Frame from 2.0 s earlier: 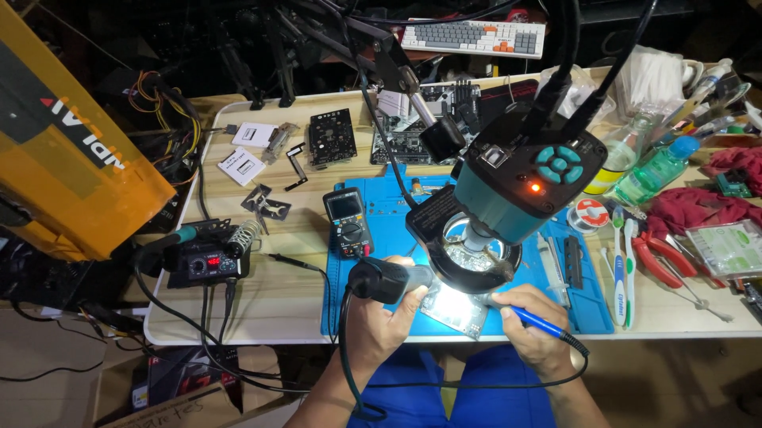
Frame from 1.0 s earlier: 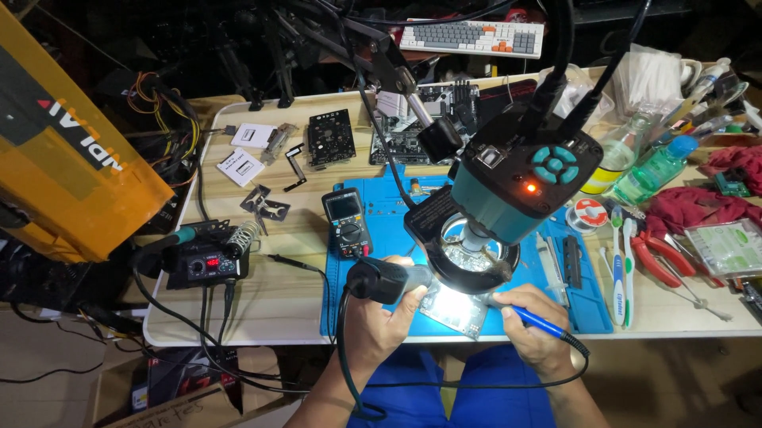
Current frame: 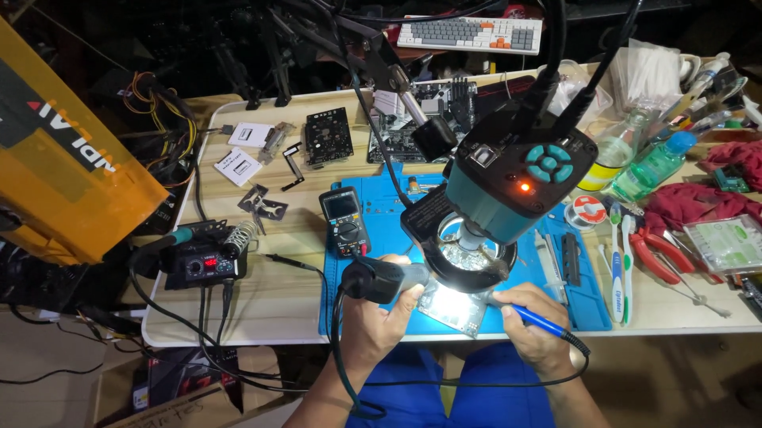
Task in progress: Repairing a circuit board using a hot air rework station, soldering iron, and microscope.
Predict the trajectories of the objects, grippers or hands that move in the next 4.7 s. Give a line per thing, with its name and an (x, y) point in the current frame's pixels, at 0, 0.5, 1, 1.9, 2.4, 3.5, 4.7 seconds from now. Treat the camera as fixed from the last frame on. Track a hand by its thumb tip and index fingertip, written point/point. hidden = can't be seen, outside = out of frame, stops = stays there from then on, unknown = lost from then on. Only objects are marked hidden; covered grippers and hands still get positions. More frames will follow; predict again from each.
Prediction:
black hot air gun handle: (379, 281) (347, 327) (236, 409) (63, 376) (133, 283) (168, 285) (171, 280)
blue-handled soldering iron: (524, 314) (533, 313) (538, 313) (534, 311) (431, 366) (223, 284) (214, 273)
left hand: (417, 288)/(406, 264) (387, 323)/(375, 294) outside/(212, 411) (90, 364)/(56, 367) (155, 272)/(122, 276) (160, 315)/(161, 284) (352, 373)/(346, 353)
right hand: (505, 305)/(496, 298) (517, 306)/(509, 295) (524, 301)/(519, 289) (529, 315)/(531, 295) (426, 370)/(420, 353) (229, 277)/(217, 271) (461, 419)/(455, 417)

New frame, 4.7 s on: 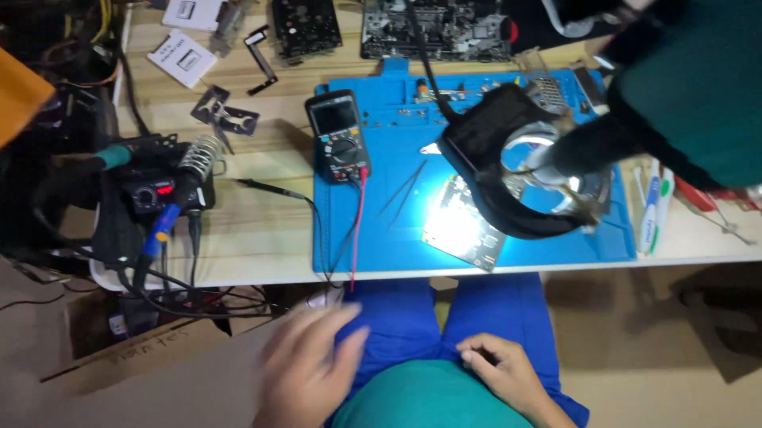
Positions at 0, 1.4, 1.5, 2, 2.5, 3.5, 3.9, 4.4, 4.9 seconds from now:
black tweezers: (405, 190) (614, 306) (611, 280) hidden hidden hidden hidden hidden hidden
left hand: (361, 329)/(353, 309) (469, 275)/(466, 254) (448, 255)/(447, 240) (437, 246)/(436, 237) (437, 248)/(436, 242) (435, 249)/(434, 246) (434, 248)/(433, 248) stops
right hand: (465, 353)/(458, 352) (587, 288)/(586, 278) (591, 257)/(592, 251) (522, 217)/(531, 232) (503, 218)/(509, 202) (500, 219)/(502, 217) (498, 219)/(502, 224) (498, 221)/(501, 232) (492, 217)/(494, 208)

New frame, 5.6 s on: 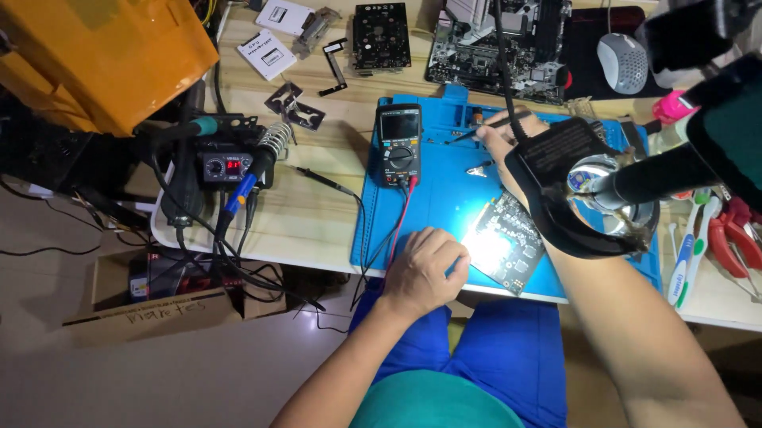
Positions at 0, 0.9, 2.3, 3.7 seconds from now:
black tweezers: (486, 127) (461, 114) (454, 114) hidden
right hand: (471, 116)/(482, 113) (454, 109)/(459, 110) (446, 116)/(451, 119) (601, 218)/(630, 186)

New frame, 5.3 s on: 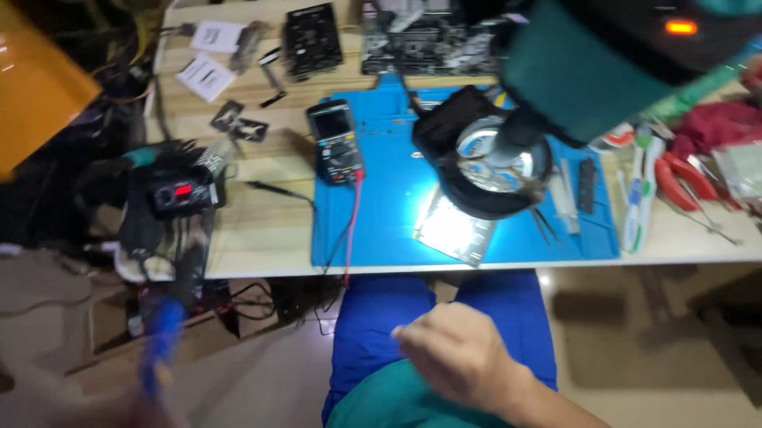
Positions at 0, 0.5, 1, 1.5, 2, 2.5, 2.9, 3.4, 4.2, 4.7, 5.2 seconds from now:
blue-handled soldering iron: (169, 319) (560, 372) (679, 401) (647, 374) (605, 342) (519, 315) (510, 293) (542, 262) (535, 263) (531, 266) (527, 265)
red and white solder wire spool: (617, 136) (617, 136) (633, 140) (626, 127) (530, 296) (454, 288) (432, 279) (411, 227) (419, 225) hidden hidden
left hand: (154, 302)/(155, 300) (625, 382)/(605, 377) (631, 164)/(640, 126) (631, 137)/(647, 96) (561, 307)/(550, 301) (476, 287)/(477, 285) (462, 268)/(463, 266) (424, 215)/(423, 214) (413, 222)/(417, 224) stops
right hand: (404, 346)/(397, 334) (542, 371)/(571, 358) (675, 408)/(699, 402) (644, 378)/(667, 371) (584, 329)/(600, 318) (500, 302)/(500, 296) (477, 269)/(487, 270) (514, 244)/(517, 230) (510, 253)/(510, 241) (506, 257)/(505, 242) (504, 255)/(502, 242)

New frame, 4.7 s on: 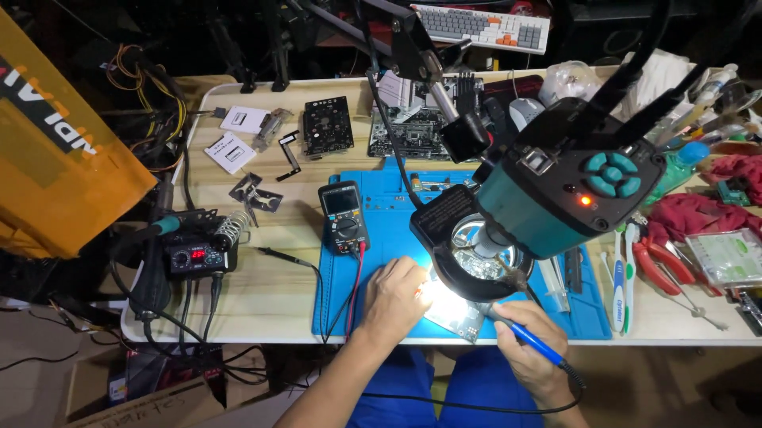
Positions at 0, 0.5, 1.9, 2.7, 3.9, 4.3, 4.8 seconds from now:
blue-handled soldering iron: (522, 333) (517, 331) (480, 365) (518, 337) stops
red and white solder wire spool: hidden hidden (436, 347) (410, 293) (421, 291) stops
left hand: (415, 286)/(416, 288) (413, 287)/(416, 288) (449, 349)/(451, 356) (422, 287)/(421, 283) (416, 290)/(423, 282) stops
right hand: (497, 323)/(496, 309) (495, 321)/(493, 308) (471, 366)/(465, 352) (493, 319)/(493, 300) (496, 321)/(501, 307) stops

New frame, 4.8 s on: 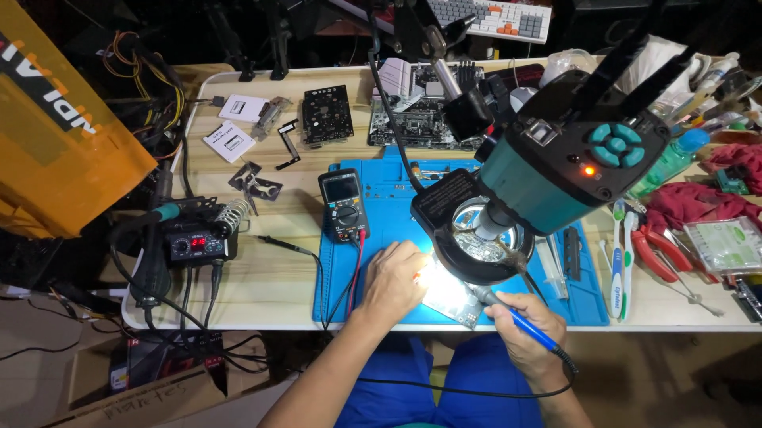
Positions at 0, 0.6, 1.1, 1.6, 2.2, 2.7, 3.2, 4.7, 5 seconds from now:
left hand: (412, 278)/(421, 269) (412, 277)/(420, 270) (415, 278)/(418, 273) (415, 277)/(421, 269) (414, 276)/(422, 268) (414, 276)/(421, 268) (416, 269)/(418, 269) (416, 261)/(420, 260) (417, 259)/(418, 262)

